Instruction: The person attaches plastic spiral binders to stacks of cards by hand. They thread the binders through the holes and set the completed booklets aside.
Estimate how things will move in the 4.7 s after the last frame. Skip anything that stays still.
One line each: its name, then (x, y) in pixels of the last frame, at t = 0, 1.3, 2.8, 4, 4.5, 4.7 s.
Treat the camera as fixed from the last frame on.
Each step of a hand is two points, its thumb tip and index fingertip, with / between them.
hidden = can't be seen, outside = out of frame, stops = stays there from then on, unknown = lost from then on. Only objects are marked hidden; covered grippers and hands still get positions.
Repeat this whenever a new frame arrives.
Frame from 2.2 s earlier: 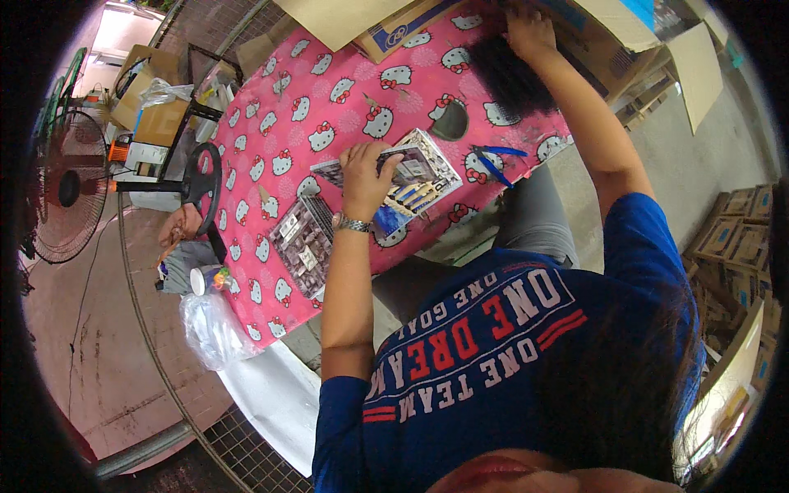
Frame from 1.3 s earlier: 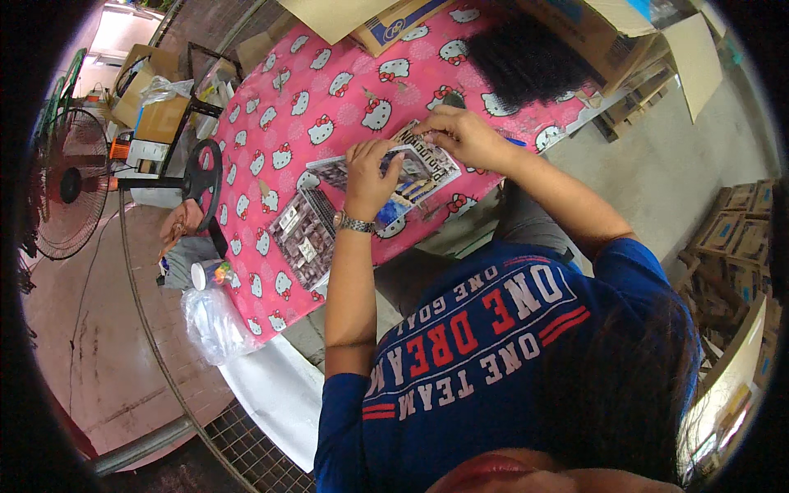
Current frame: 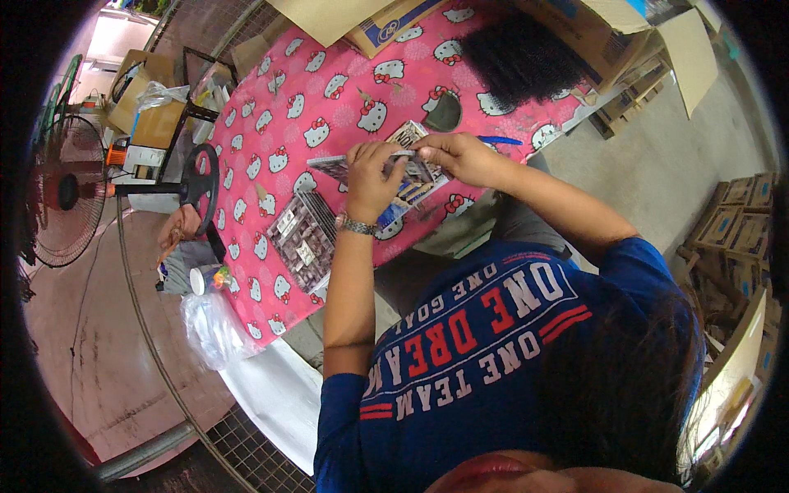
Parthenon picture booklet: (370, 173) (371, 181) (381, 172) (397, 175) (398, 176) (406, 176)
black spiral coil: (462, 149) (479, 155) (448, 172) (446, 174) (432, 173) (431, 171)
dark green half-round pad: (444, 112) (441, 116) (417, 151) (400, 150) (397, 149) (392, 147)
left hand: (402, 160)/(400, 149) (406, 174)/(390, 159) (420, 180)/(393, 156) (405, 178)/(385, 160) (398, 175)/(371, 148) (385, 174)/(365, 145)
right hand: (430, 160)/(413, 146) (445, 136)/(443, 108) (418, 149)/(399, 151) (413, 161)/(396, 156) (401, 154)/(387, 155) (398, 158)/(386, 153)

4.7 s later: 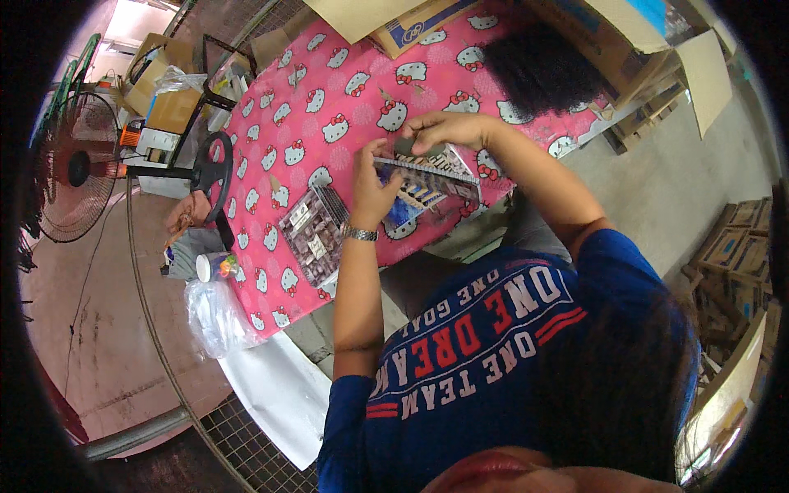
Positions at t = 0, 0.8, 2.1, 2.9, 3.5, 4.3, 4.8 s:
Parthenon picture booklet: (423, 176) (431, 179) (418, 161) (408, 161) (400, 150) (399, 149) (375, 172)
black spiral coil: (449, 174) (451, 169) (395, 133) (386, 142) (375, 143) (376, 145) (368, 158)
dark green half-round pad: (413, 147) (406, 153) (457, 108) stops
blue-handled pliers: hidden hidden (502, 163) (414, 199) (380, 194) (384, 201) (404, 207)
left hand: (402, 173)/(384, 143) (398, 177)/(386, 167) (372, 165)/(364, 164) (367, 184)/(362, 175) (356, 189)/(356, 197) (361, 202)/(358, 188) (343, 196)/(333, 190)
right hand: (417, 158)/(405, 152) (408, 158)/(396, 161) (494, 174)/(497, 139) (430, 212)/(417, 179) (396, 214)/(384, 177) (399, 209)/(382, 180) (423, 216)/(411, 197)

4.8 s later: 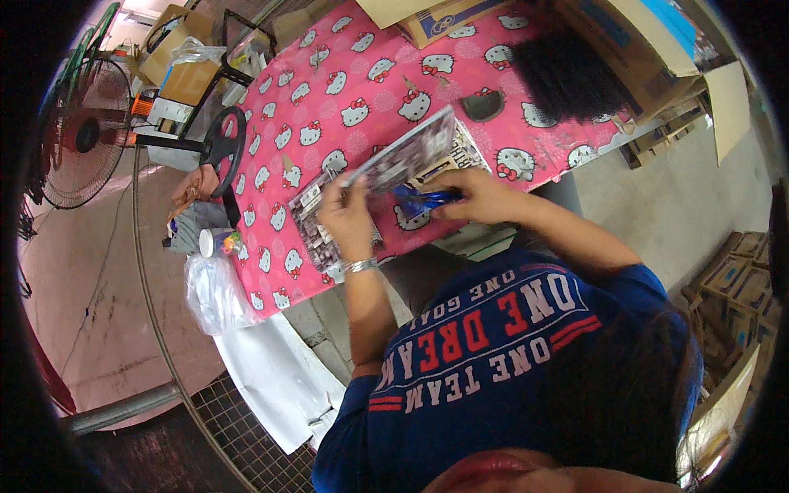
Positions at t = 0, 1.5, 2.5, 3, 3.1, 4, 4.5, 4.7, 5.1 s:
Parthenon picture booklet: (397, 160) (333, 218) stops
Parthenon picture booklet: (441, 170) (441, 170) (406, 170) (407, 169) (408, 169) (410, 166) (413, 169) (414, 172) (415, 178)
black spiral coil: (394, 145) (376, 197) stops
black spiral coil: hidden hidden (495, 145) (498, 148) (498, 151) (505, 151) (499, 165) (491, 167) (498, 180)
blue-handled pliers: (429, 198) (559, 158) stops
left hand: (361, 182)/(352, 174) (368, 189)/(354, 175) (432, 159)/(434, 144) (441, 160)/(439, 150) (442, 161)/(440, 151) (452, 162)/(455, 142) (447, 170)/(448, 153) (443, 174)/(427, 157) (453, 183)/(433, 168)
right hand: (441, 210)/(430, 189) (560, 50)/(562, 43) (472, 151)/(462, 137) (478, 149)/(467, 139) (479, 152)/(468, 144) (477, 154)/(467, 139) (462, 152)/(459, 141) (462, 119)/(465, 110) (461, 129)/(461, 116)

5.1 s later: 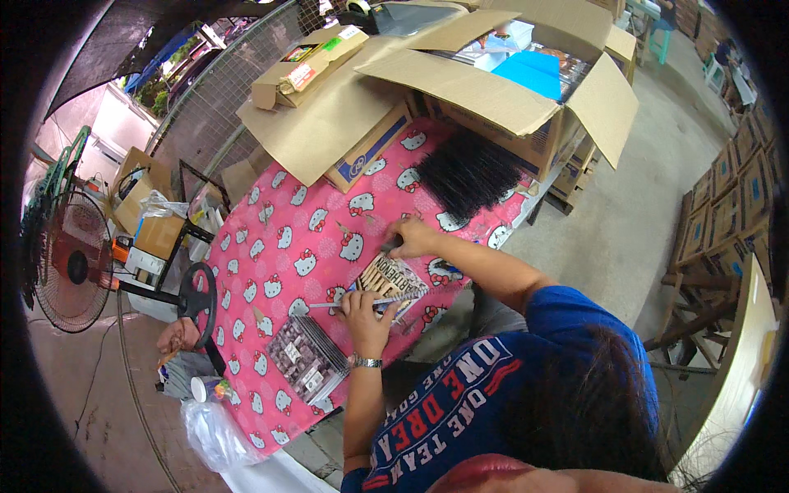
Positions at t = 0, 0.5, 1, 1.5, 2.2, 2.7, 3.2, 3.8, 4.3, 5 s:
Parthenon picture booklet: (364, 308) (376, 299) (373, 298) (371, 300) (378, 304) (380, 301) (381, 299) (387, 299) (363, 270) (366, 270)
black spiral coil: (432, 288) (435, 283) (426, 286) (420, 291) (412, 300) (410, 294) (395, 291) (389, 292) (343, 263) (352, 266)
dark green half-round pad: (393, 243) (397, 275) (408, 270) (402, 276) (391, 277) (386, 278) (361, 281) (357, 284) (408, 232) (408, 232)
blue-handled pliers: (449, 267) (449, 267) (449, 267) (449, 267) (449, 267) (449, 267) (449, 267) (449, 267) (453, 268) (345, 316)
left hand: (396, 304)/(375, 297) (414, 300)/(393, 288) (413, 296)/(386, 285) (414, 300)/(384, 287) (382, 305)/(368, 293) (387, 304)/(365, 287) (355, 298)/(343, 283) (356, 300)/(345, 290) (334, 303)/(333, 300) (342, 310)/(338, 301)
right hand: (391, 255)/(390, 244) (406, 282)/(394, 282) (404, 276)/(396, 279) (403, 275)/(395, 282) (389, 288)/(384, 286) (388, 281)/(378, 285) (367, 288)/(362, 282) (361, 287)/(357, 287) (452, 274)/(444, 249) (366, 320)/(347, 302)

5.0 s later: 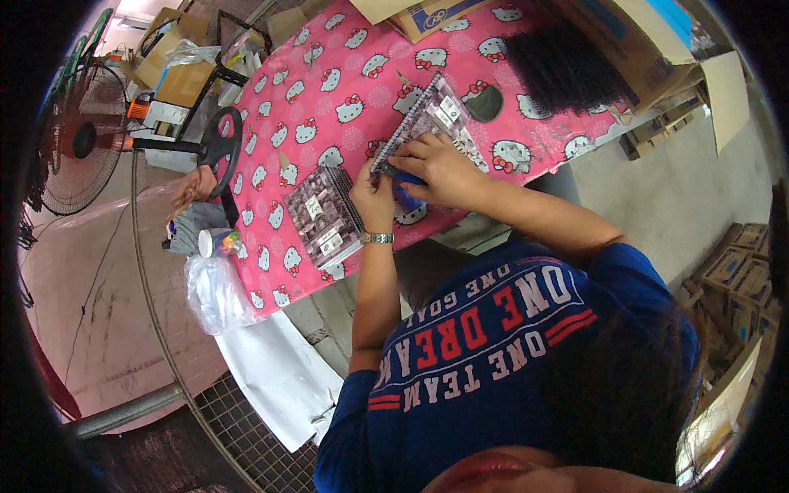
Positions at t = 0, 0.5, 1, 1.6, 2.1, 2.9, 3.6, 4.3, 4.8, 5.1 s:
Parthenon picture booklet: (423, 129) (425, 134) (325, 216) stops
Parthenon picture booklet: (450, 158) (450, 158) (450, 158) (450, 158) (450, 158) (450, 161) (428, 154) (419, 164) (424, 163) (436, 158)
black spiral coil: (408, 121) (414, 123) (348, 198) stops
black spiral coil: hidden hidden hidden hidden (553, 62) (515, 108) (499, 130) (498, 146) (494, 160) (490, 171)
blue-handled pliers: (404, 180) (416, 190) (523, 165) stops
left hand: (382, 169)/(380, 158) (382, 175)/(379, 164) (305, 260)/(300, 256) (308, 254)/(300, 253) (446, 194)/(448, 177) (438, 196)/(446, 182) (418, 157)/(411, 141) (436, 153)/(429, 142) (439, 164)/(443, 147) (432, 164)/(427, 149)
right hand: (411, 187)/(393, 161) (412, 193)/(405, 182) (522, 112)/(521, 95) (557, 54)/(563, 47) (550, 58)/(550, 49) (499, 115)/(491, 104) (470, 148)/(455, 134) (466, 160)/(454, 147) (458, 156)/(451, 127) (474, 114)/(478, 88)

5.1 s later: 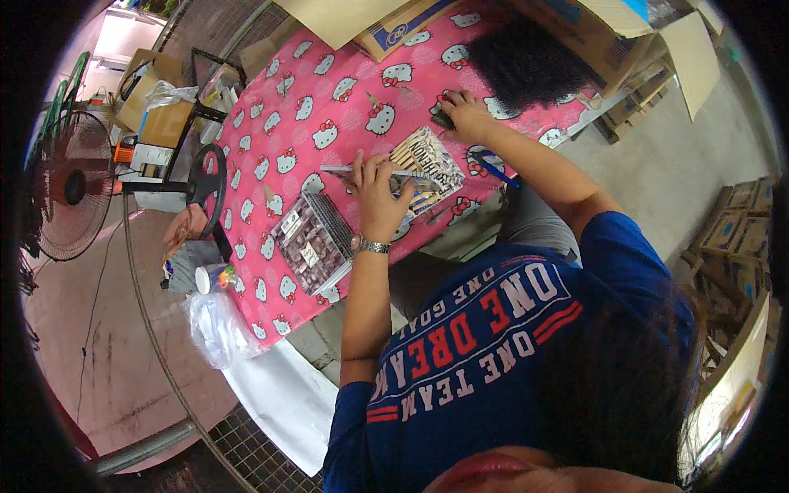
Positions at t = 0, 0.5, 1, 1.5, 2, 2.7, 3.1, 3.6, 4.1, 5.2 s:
Parthenon picture booklet: (376, 182) (391, 183) (392, 183) (392, 184) (407, 186) (409, 179) (415, 184) (400, 154) (393, 151) (304, 251)
black spiral coil: (462, 180) (458, 184) (450, 188) (436, 187) (448, 188) (434, 182) (422, 176) (383, 139) (372, 144) (319, 239)
dark green half-round pad: (444, 116) (427, 165) (422, 162) (411, 155) (417, 166) (399, 157) (385, 162) (455, 114) (444, 121) (444, 121)
blue-handled pliers: (492, 165) (492, 165) (492, 165) (492, 165) (492, 165) (492, 165) (492, 165) (492, 165) (414, 189) (489, 164)
left hand: (405, 182)/(398, 168) (430, 191)/(411, 175) (430, 194)/(402, 174) (407, 190)/(383, 170) (420, 190)/(399, 168) (386, 179)/(377, 163) (381, 179)/(372, 166) (359, 180)/(354, 173) (358, 185)/(357, 183) (285, 206)/(279, 198)
right hand: (441, 126)/(441, 100) (436, 167)/(417, 167) (428, 174)/(415, 171) (411, 164)/(399, 166) (421, 170)/(410, 165) (398, 164)/(388, 163) (393, 163)/(384, 164) (453, 127)/(454, 99) (429, 200)/(413, 169) (479, 130)/(474, 109)

